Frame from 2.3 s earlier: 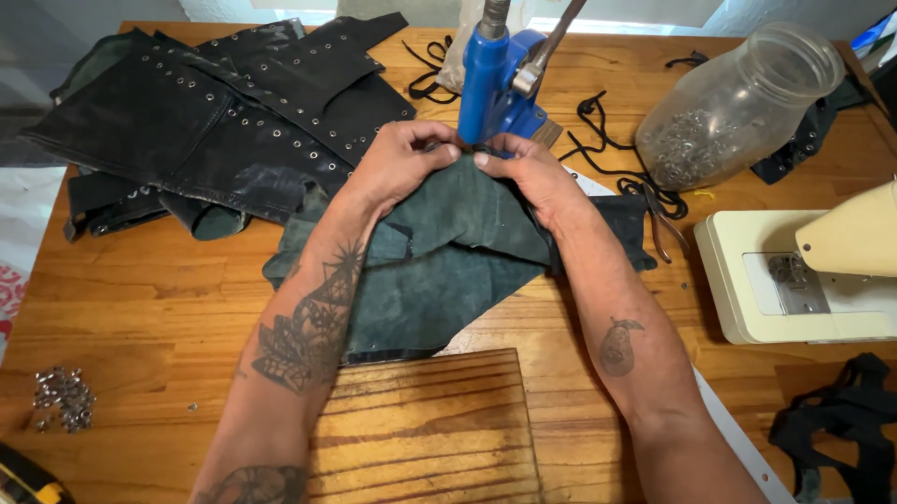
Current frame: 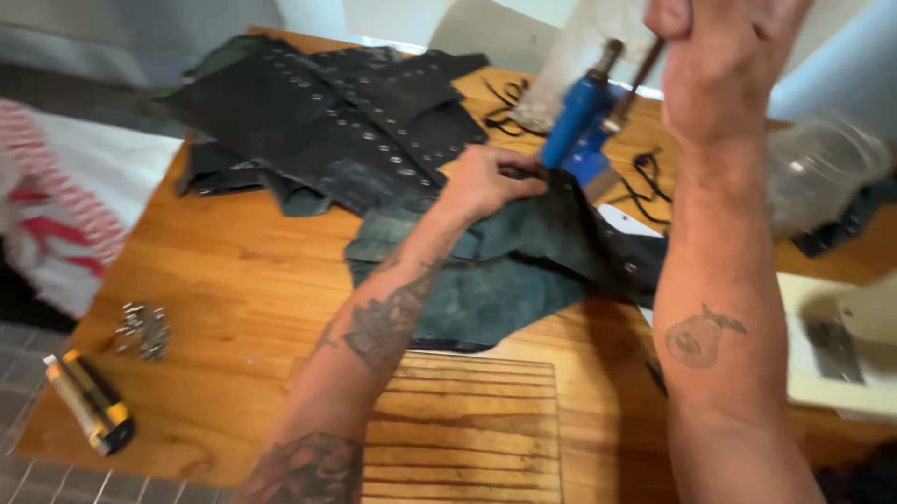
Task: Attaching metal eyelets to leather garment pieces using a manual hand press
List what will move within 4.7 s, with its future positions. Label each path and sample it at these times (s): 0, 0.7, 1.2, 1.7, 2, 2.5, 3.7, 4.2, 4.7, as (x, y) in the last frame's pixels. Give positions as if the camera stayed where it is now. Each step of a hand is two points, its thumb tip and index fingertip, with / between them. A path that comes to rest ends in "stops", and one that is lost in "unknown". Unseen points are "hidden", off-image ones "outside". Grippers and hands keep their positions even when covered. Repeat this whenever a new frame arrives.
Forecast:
black leather piece with zipper: (498, 259) (499, 268) (506, 265) (514, 260) (506, 264) (513, 265) (521, 288) stops
hand press lever with blue knob: (649, 59) (492, 109) (485, 102) (625, 72) (654, 66) stops
left hand: (545, 187)/(544, 171) (543, 193)/(539, 172) (541, 189)/(536, 169) (542, 194)/(534, 172) (536, 193)/(530, 173) (533, 187)/(525, 161) (497, 338)/(499, 329) stops
right hand: outside (517, 94)/(565, 53) (532, 68)/(583, 10) unknown

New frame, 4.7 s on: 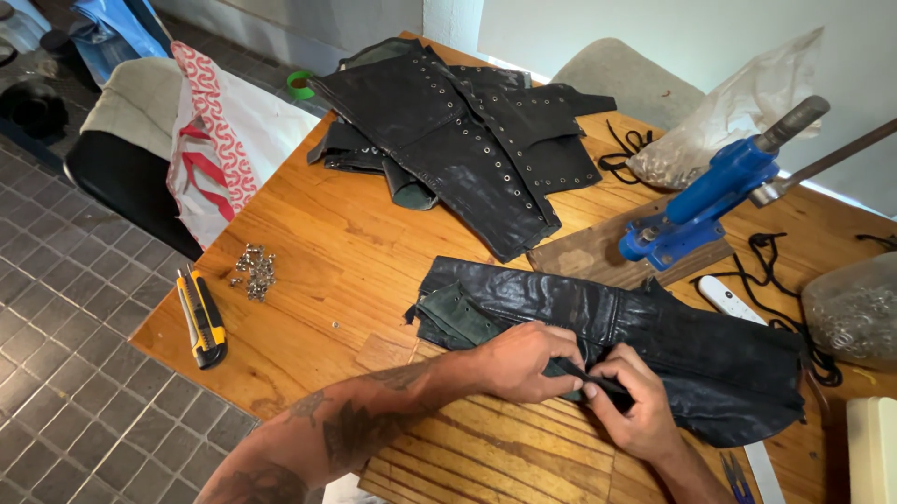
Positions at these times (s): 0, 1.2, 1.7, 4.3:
black leather piece with zipper: (617, 333) (618, 334) (605, 330) (607, 302)
hand press lever with blue knob: (845, 150) (845, 150) (845, 150) (878, 142)
left hand: (581, 383)/(582, 370) (584, 380)/(580, 372) (584, 363)/(586, 365) (660, 239)/(659, 225)
right hand: (589, 382)/(591, 381) (593, 379)/(597, 384) (604, 368)/(599, 368) outside

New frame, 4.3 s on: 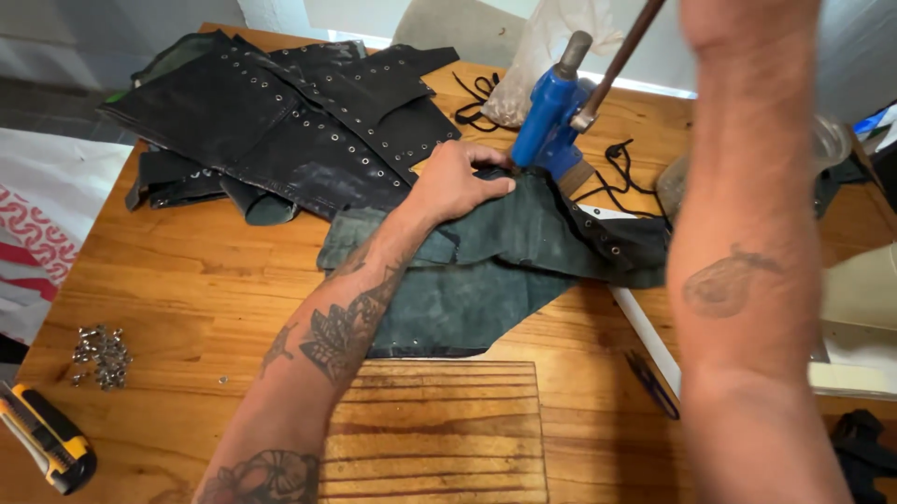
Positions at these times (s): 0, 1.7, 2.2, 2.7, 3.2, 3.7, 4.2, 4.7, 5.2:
black leather piece with zipper: (491, 255) (486, 257) (488, 293) (510, 309) (502, 312) stops
hand press lever with blue knob: (628, 49) (612, 48) (605, 68) hidden hidden hidden hidden hidden hidden
left hand: (511, 183)/(509, 170) (507, 184)/(497, 137) (490, 278)/(496, 213) (424, 392)/(424, 392) (428, 425)/(430, 389) (375, 408)/(380, 389) (137, 377)/(139, 357) (288, 365)/(287, 362) (478, 352)/(480, 338)
right hand: outside/(643, 3) outside (507, 270)/(510, 235) (512, 396)/(502, 386) (476, 438)/(464, 382) (476, 436)/(460, 381) (478, 439)/(478, 388) (480, 424)/(500, 401) (488, 385)/(493, 372)

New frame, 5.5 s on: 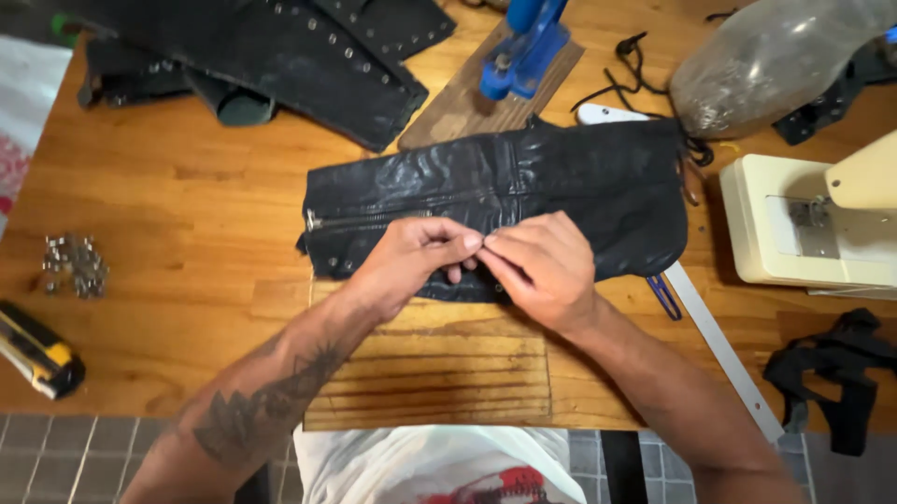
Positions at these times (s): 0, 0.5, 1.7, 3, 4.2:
small metal eyelet: (481, 242) (491, 256) (483, 273) (469, 267) hidden
left hand: (477, 243)/(483, 241) (458, 297)/(448, 271) (460, 297)/(445, 296) (451, 290)/(441, 292) (505, 172)/(491, 161)
right hand: (484, 249)/(482, 245) (494, 256)/(489, 252) (487, 273)/(484, 272) (477, 272)/(473, 269) (509, 172)/(506, 160)

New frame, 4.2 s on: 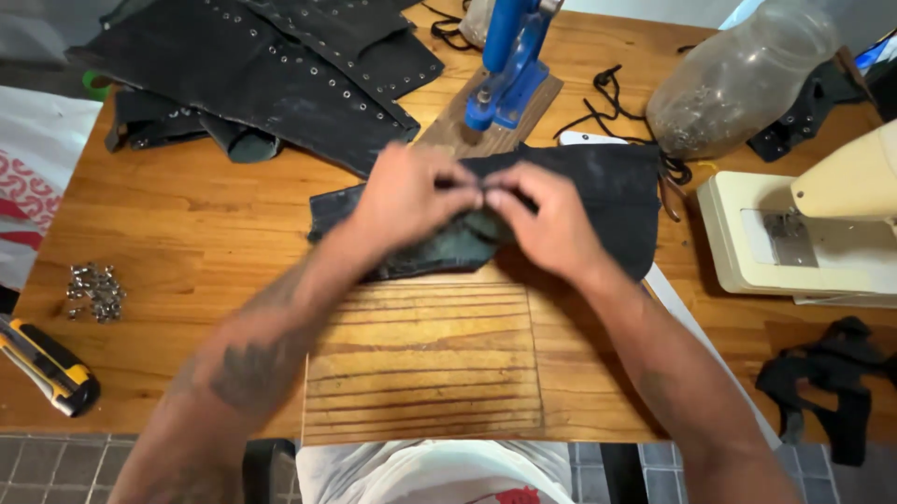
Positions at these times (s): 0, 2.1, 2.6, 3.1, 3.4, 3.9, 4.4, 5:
black leather piece with zipper: (491, 213) (497, 162) (488, 162) (487, 163) (484, 177) (482, 173) (484, 165) (502, 178)
left hand: (485, 196)/(473, 187) (496, 95)/(489, 78) (498, 96)/(484, 80) (489, 101)/(486, 91) (492, 100)/(483, 96) (492, 101)/(487, 88) (495, 107)/(487, 89) (472, 141)/(464, 122)

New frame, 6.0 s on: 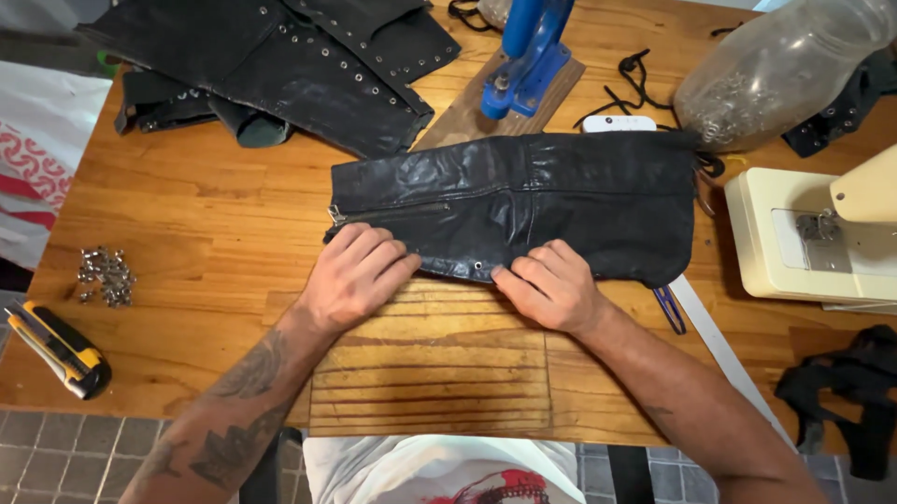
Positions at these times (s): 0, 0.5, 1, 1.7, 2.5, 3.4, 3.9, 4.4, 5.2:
black leather piece with zipper: (519, 207) (524, 207) (525, 211) (519, 215) (524, 215) (531, 222) (532, 223) (531, 223) (522, 234)
left hand: (415, 262)/(414, 263) (485, 285)/(481, 275) (469, 306)/(462, 298) (467, 312)/(466, 302) (472, 311)/(474, 300) (472, 301)/(478, 288) (475, 299)/(475, 289) (474, 295)/(471, 283) (480, 305)/(465, 301)
right hand: (500, 280)/(497, 275) (504, 281)/(511, 278) (490, 273)/(483, 270) (482, 273)/(479, 271) (477, 280)/(485, 284) (484, 303)/(486, 293) (487, 301)/(492, 299) (492, 289)/(488, 276) (673, 140)/(676, 139)

